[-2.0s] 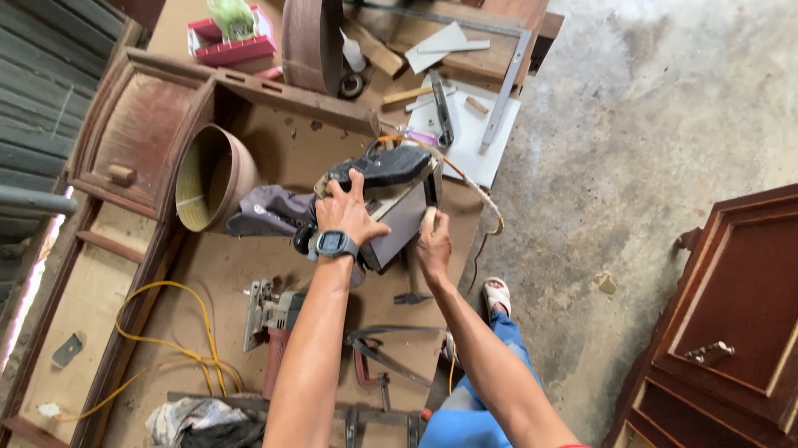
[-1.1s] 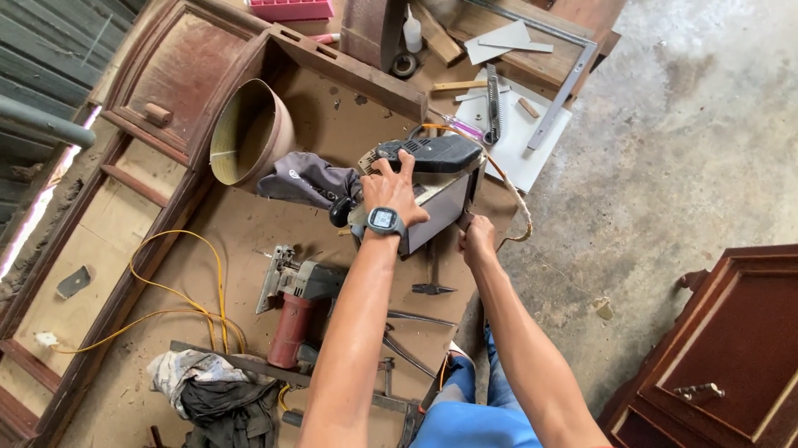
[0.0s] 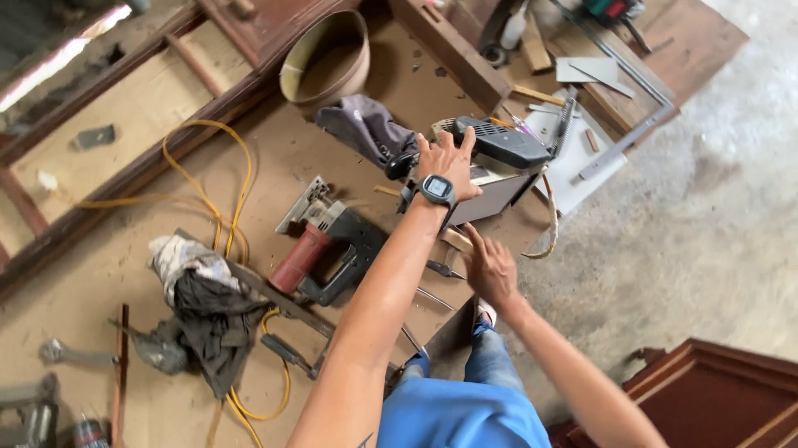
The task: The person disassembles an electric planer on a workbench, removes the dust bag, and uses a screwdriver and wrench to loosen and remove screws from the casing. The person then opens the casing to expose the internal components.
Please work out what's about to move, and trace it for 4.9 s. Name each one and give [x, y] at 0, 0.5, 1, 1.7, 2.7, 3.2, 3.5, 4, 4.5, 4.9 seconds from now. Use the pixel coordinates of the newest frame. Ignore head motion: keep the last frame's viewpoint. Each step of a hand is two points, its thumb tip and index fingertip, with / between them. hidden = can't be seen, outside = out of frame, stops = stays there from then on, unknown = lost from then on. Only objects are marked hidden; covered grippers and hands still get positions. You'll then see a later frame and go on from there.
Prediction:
belt sander with grey dust bag: [484, 168] [486, 163] [487, 166] [490, 162] [469, 172] [489, 159] [489, 183] [505, 228] [476, 193] [442, 130]
small pale wooden block: [458, 240] [468, 227] [506, 206] [559, 177] [562, 130] [563, 109] stops
left hand: [478, 194]/[468, 131] [477, 194]/[450, 146] [473, 184]/[453, 143] [456, 225]/[428, 216] [556, 192]/[522, 219] [535, 137]/[488, 208] [531, 182]/[504, 253] [520, 290]/[494, 288] [475, 262]/[467, 245] [418, 184]/[417, 177]
right hand: [467, 251]/[471, 224] [474, 231]/[455, 230] [480, 212]/[463, 212] [561, 197]/[561, 188] [468, 136]/[455, 148] [499, 143]/[468, 150] [513, 145]/[496, 163] [537, 196]/[548, 212] [578, 191]/[511, 197] [493, 175]/[469, 156]

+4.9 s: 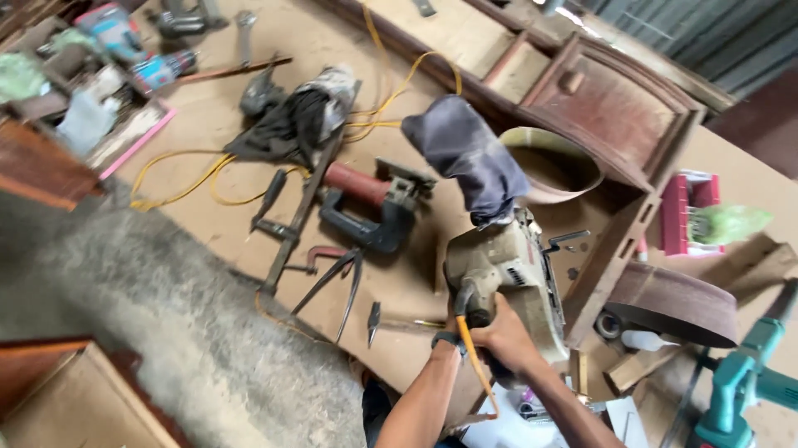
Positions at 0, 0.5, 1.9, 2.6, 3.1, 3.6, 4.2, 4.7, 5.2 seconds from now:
belt sander with grey dust bag: [505, 284] [502, 281] [464, 283] [506, 284] stops
sanding belt with yellow-green inside: [554, 164] [554, 164] [551, 169] [613, 231] [608, 201] stops
reddish-brown sanding belt: [673, 304] [673, 304] [673, 304] [673, 304] [673, 304] [668, 308] [746, 314] [568, 276] [530, 275]
left hand: [451, 279]/[458, 276] [428, 274]/[433, 285] [424, 326]/[389, 317] [515, 376]/[506, 357] [385, 441]/[370, 426] [484, 447]/[486, 431] [625, 404]/[536, 294] [574, 343]/[524, 294] [530, 335]/[516, 307]
right hand: [468, 340]/[482, 312] [450, 329]/[471, 302] [553, 210]/[570, 191] [587, 253]/[597, 260] [699, 286]/[718, 290] [696, 319]/[725, 304] outside [617, 258]/[620, 209] [572, 249]/[554, 209]

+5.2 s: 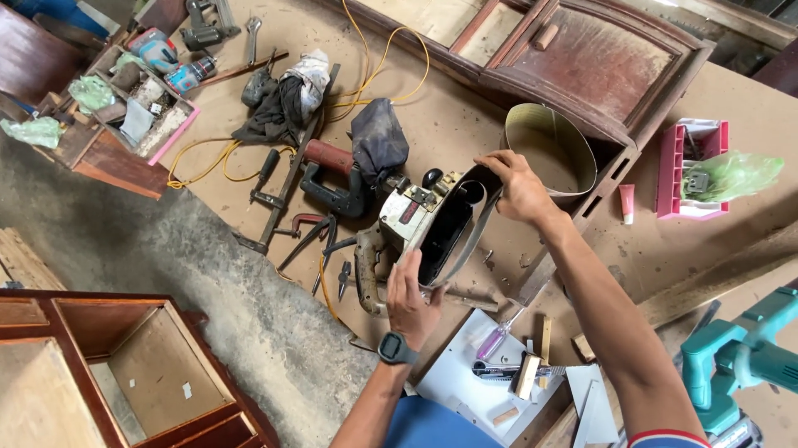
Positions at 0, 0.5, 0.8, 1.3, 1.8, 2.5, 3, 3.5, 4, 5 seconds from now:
belt sander with grey dust bag: [426, 227] [426, 227] [426, 227] [426, 227] [417, 228] [412, 232] [411, 233] [413, 232] [408, 243] [393, 231]
reddish-brown sanding belt: [455, 228] [453, 229] [446, 232] [443, 238] [445, 236] [442, 239] [443, 241] [448, 226] [416, 237] [416, 237]
left hand: [446, 283]/[419, 251] [442, 278]/[424, 246] [433, 285]/[418, 259] [432, 288]/[408, 259] [429, 287]/[407, 262] [428, 285]/[404, 259] [428, 285]/[401, 259] [430, 290]/[405, 261] [327, 336]/[315, 316] [359, 255]/[360, 237]
right hand: [502, 203]/[479, 161] [497, 201]/[470, 167] [490, 212]/[461, 172] [472, 222]/[466, 176] [485, 219]/[492, 174] [489, 188]/[489, 202] [453, 189]/[458, 191] [417, 244]/[433, 239] [350, 293]/[381, 263] [353, 283]/[363, 273]

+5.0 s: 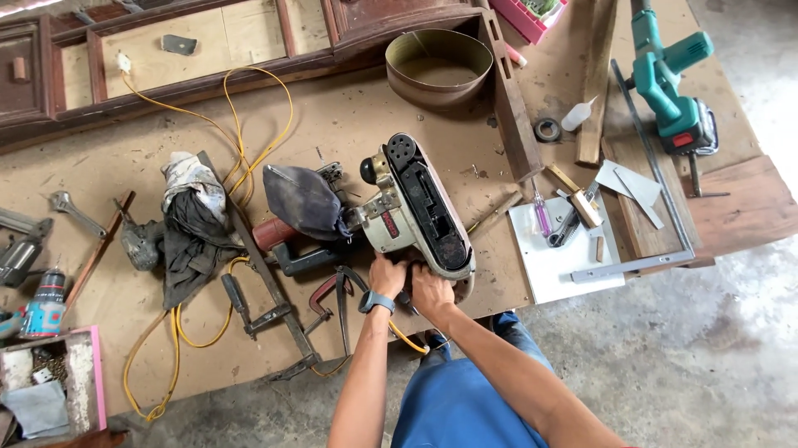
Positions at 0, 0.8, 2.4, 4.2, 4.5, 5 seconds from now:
belt sander with grey dust bag: [411, 214] [417, 209] [394, 213] [406, 211] stops
teal cordless blower: [665, 85] [665, 85] [665, 85] [749, 256] [735, 268] [744, 272]
left hand: [405, 260]/[386, 251] [405, 256]/[384, 252] [403, 260]/[383, 269] [412, 263]/[390, 273] [412, 264]/[397, 272] [415, 264]/[399, 274]
right hand: [420, 286]/[417, 273] [418, 281]/[416, 267] [671, 146]/[673, 164] outside outside outside

